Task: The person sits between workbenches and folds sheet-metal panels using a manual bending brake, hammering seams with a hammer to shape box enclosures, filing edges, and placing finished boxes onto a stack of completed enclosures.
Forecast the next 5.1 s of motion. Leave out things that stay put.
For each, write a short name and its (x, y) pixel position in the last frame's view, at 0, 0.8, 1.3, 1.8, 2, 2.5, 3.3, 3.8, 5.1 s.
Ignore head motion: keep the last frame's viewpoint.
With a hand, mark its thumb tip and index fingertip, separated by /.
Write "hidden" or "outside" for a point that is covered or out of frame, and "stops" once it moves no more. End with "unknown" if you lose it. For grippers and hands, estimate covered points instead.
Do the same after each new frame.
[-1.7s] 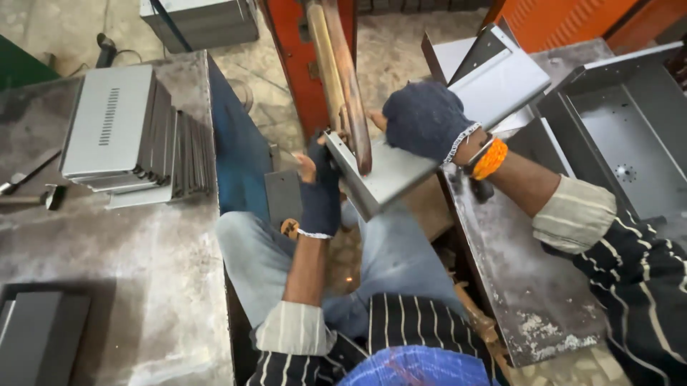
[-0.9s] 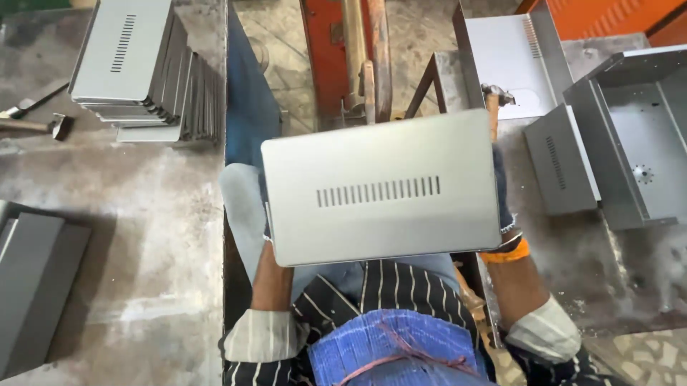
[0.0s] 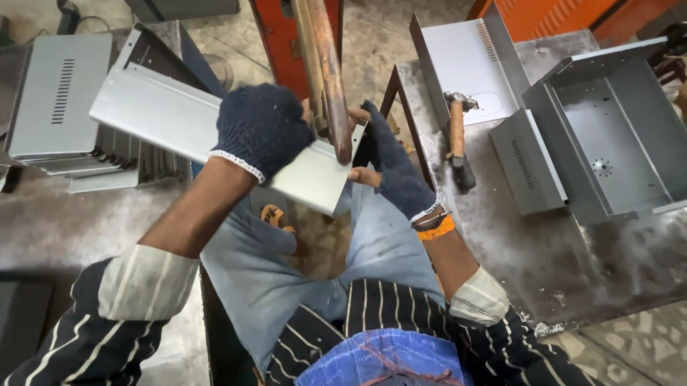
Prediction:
gray vented sheet-metal enclosure: (225, 129) (228, 130) (229, 132) (232, 137) (234, 135) (237, 122) (239, 146) (265, 230) (678, 121)
left hand: (307, 124)/(291, 126) (310, 112)/(288, 123) (307, 112)/(286, 126) (309, 129)/(294, 128) (310, 129)/(300, 125) (310, 100)/(297, 102) (313, 119)/(294, 129) (340, 191)/(323, 212) (428, 211)/(431, 195)
right hand: (345, 177)/(359, 109) (346, 172)/(356, 117) (345, 171)/(358, 109) (347, 173)/(353, 123) (351, 167)/(363, 104) (358, 133)/(356, 101) (360, 166)/(373, 113) (407, 225)/(394, 157) (604, 116)/(639, 98)

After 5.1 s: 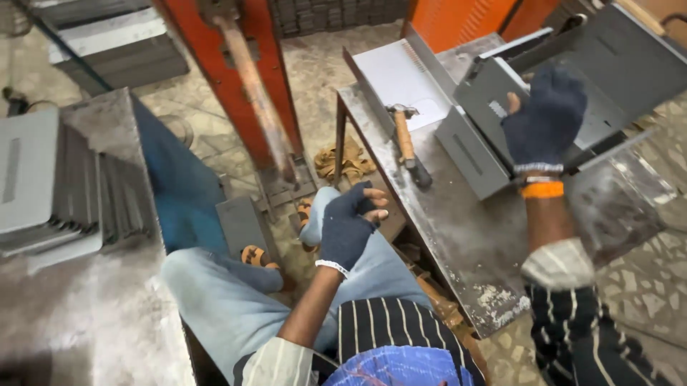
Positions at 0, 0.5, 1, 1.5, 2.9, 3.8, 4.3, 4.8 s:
gray vented sheet-metal enclosure: (574, 94) (539, 116) stops
flat file with black handle: (410, 159) (410, 159) (410, 159) (410, 159) (306, 194) (305, 192) (305, 194) (316, 212)
left hand: (379, 212)/(379, 196) (288, 218)/(289, 203) (316, 213)/(318, 206) (315, 216)/(318, 212) (250, 105)/(275, 98) (259, 109)/(278, 105) (257, 109)/(276, 103) (266, 119)/(288, 113)
right hand: (511, 100)/(532, 80) (372, 164)/(372, 138) (422, 155)/(432, 164) (431, 151)/(464, 143) (321, 229)/(302, 238) (317, 224)/(303, 238) (314, 221)/(301, 237) (330, 240)/(315, 255)

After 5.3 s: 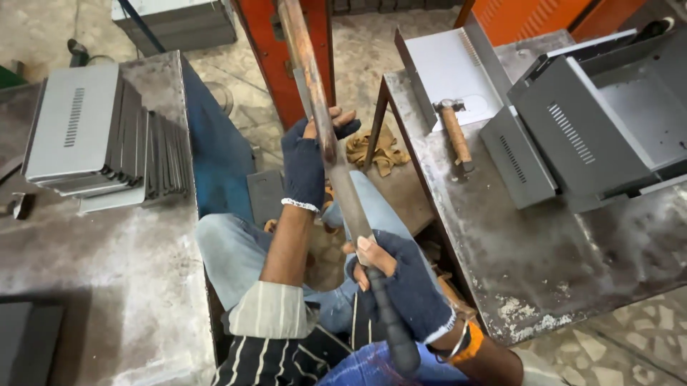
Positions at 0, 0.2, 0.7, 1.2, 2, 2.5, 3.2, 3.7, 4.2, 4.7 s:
flat file with black handle: (354, 214) (342, 173) (342, 169) (366, 169) (291, 175) (417, 227) (442, 132) (444, 147) (441, 161) (441, 161)
nested stack of folded metal bodies: (26, 343) (26, 343) (26, 343) (26, 343) (26, 343) (26, 343) (26, 343) (26, 343) (26, 343) outside
left hand: (314, 113)/(336, 107) (303, 78)/(323, 75) (294, 74)/(316, 66) (286, 126)/(299, 132) (203, 164)/(201, 147) (363, 223)/(360, 207) (349, 211)/(350, 208) (342, 211)/(344, 208) (221, 216)/(214, 214) outside
right hand: (365, 235)/(347, 249) (352, 198)/(334, 212) (349, 188)/(338, 206) (427, 220)/(409, 181) (370, 185)/(350, 166) (460, 265)/(460, 241) (433, 129)/(443, 106) (438, 137)/(440, 125) (245, 221)/(240, 210) (116, 286)/(119, 280)

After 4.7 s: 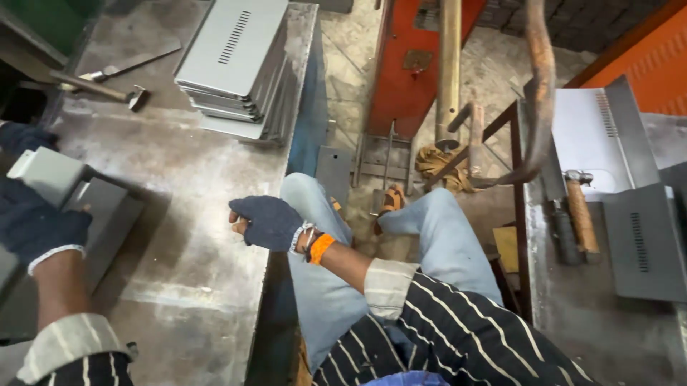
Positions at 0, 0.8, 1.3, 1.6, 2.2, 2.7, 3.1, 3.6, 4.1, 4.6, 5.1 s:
folded enclosure body with keyholes: (48, 214) (151, 248) (180, 257) (149, 226) (511, 123) outside (584, 160) (558, 165) (557, 164) (564, 159) (567, 168)
flat gray panel with vent slots: (235, 39) (235, 39) (235, 39) (235, 39) (235, 39) (235, 39) (235, 39) (260, 48) (234, 3) (358, 183) (414, 214)
nested stack of folded metal bodies: (64, 241) (144, 277) (185, 287) (234, 299) stops
left hand: (89, 213)/(12, 189) (198, 233)/(128, 207) (215, 253)/(158, 235) (203, 267)/(171, 214) (434, 223)/(375, 166) outside/(678, 267) (502, 242)/(500, 243) (301, 69)/(264, 23) (211, 27)/(209, 13) (383, 192)/(388, 177) (401, 224)/(428, 232)
right hand: (235, 227)/(236, 221) (221, 233)/(216, 207) (231, 244)/(211, 196) (229, 228)/(179, 193) (508, 245)/(524, 195) outside (530, 242)/(528, 224) (528, 248)/(516, 233) (529, 239)/(520, 224) (533, 239)/(527, 222) (538, 244)/(526, 228)

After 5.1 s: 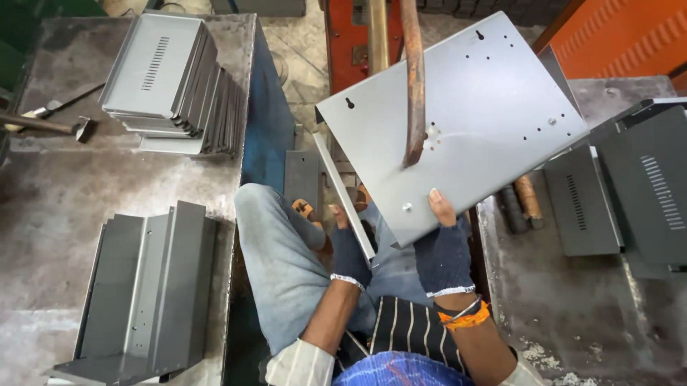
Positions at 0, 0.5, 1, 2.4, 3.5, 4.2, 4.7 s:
folded enclosure body with keyholes: (453, 127) (454, 128) (450, 127) (440, 123) (453, 71) (452, 67) (449, 76)
flat gray panel with vent slots: (343, 195) (351, 181) (352, 182) (349, 171) (368, 104) (362, 104) (359, 124)
left hand: (331, 207)/(361, 211) (338, 189)/(366, 197) (339, 191)/(366, 194) (376, 194)/(336, 162) (411, 181)/(351, 106) (403, 180)/(351, 103) (399, 179)/(349, 119)
right hand: (438, 202)/(433, 189) (437, 198)/(434, 186) (434, 201)/(431, 185) (490, 168)/(452, 152) (477, 109)/(465, 106) (468, 110)/(460, 108) (474, 115)/(465, 111)

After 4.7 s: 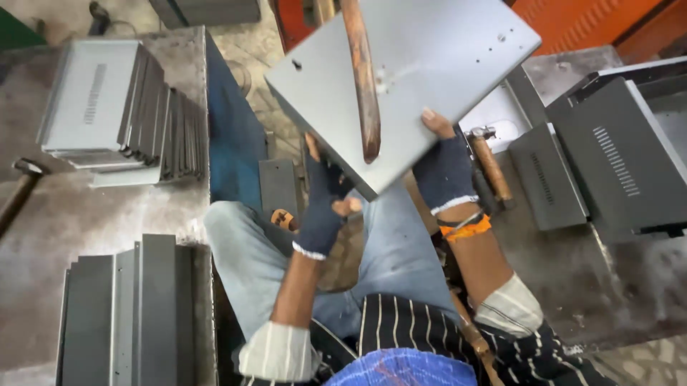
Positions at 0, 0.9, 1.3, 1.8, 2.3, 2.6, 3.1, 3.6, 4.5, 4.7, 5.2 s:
folded enclosure body with keyholes: (399, 77) (417, 96) (421, 87) (420, 85) (423, 86) (440, 78) (438, 82) (401, 80) (338, 81) (329, 78) (342, 111)
flat gray panel with vent slots: (317, 139) (404, 194) (408, 183) (409, 180) (413, 185) (437, 174) (438, 177) (402, 180) (341, 178) (324, 176) (345, 198)
left hand: (367, 187)/(307, 131) (334, 172)/(346, 152) (338, 165)/(349, 150) (339, 161)/(347, 147) (341, 172)/(349, 155) (363, 169)/(354, 131) (378, 182)/(352, 142) (331, 182)/(322, 154) (268, 185)/(277, 182) (254, 175)/(267, 176) (242, 152)/(264, 137)
right hand: (431, 113)/(421, 109) (480, 102)/(449, 102) (486, 93)/(458, 92) (484, 87)/(457, 77) (486, 95)/(455, 94) (499, 74)/(463, 63) (495, 77)/(463, 61) (466, 78)/(431, 79) (402, 74)/(384, 77) (391, 81)/(373, 79) (419, 87)/(397, 105)

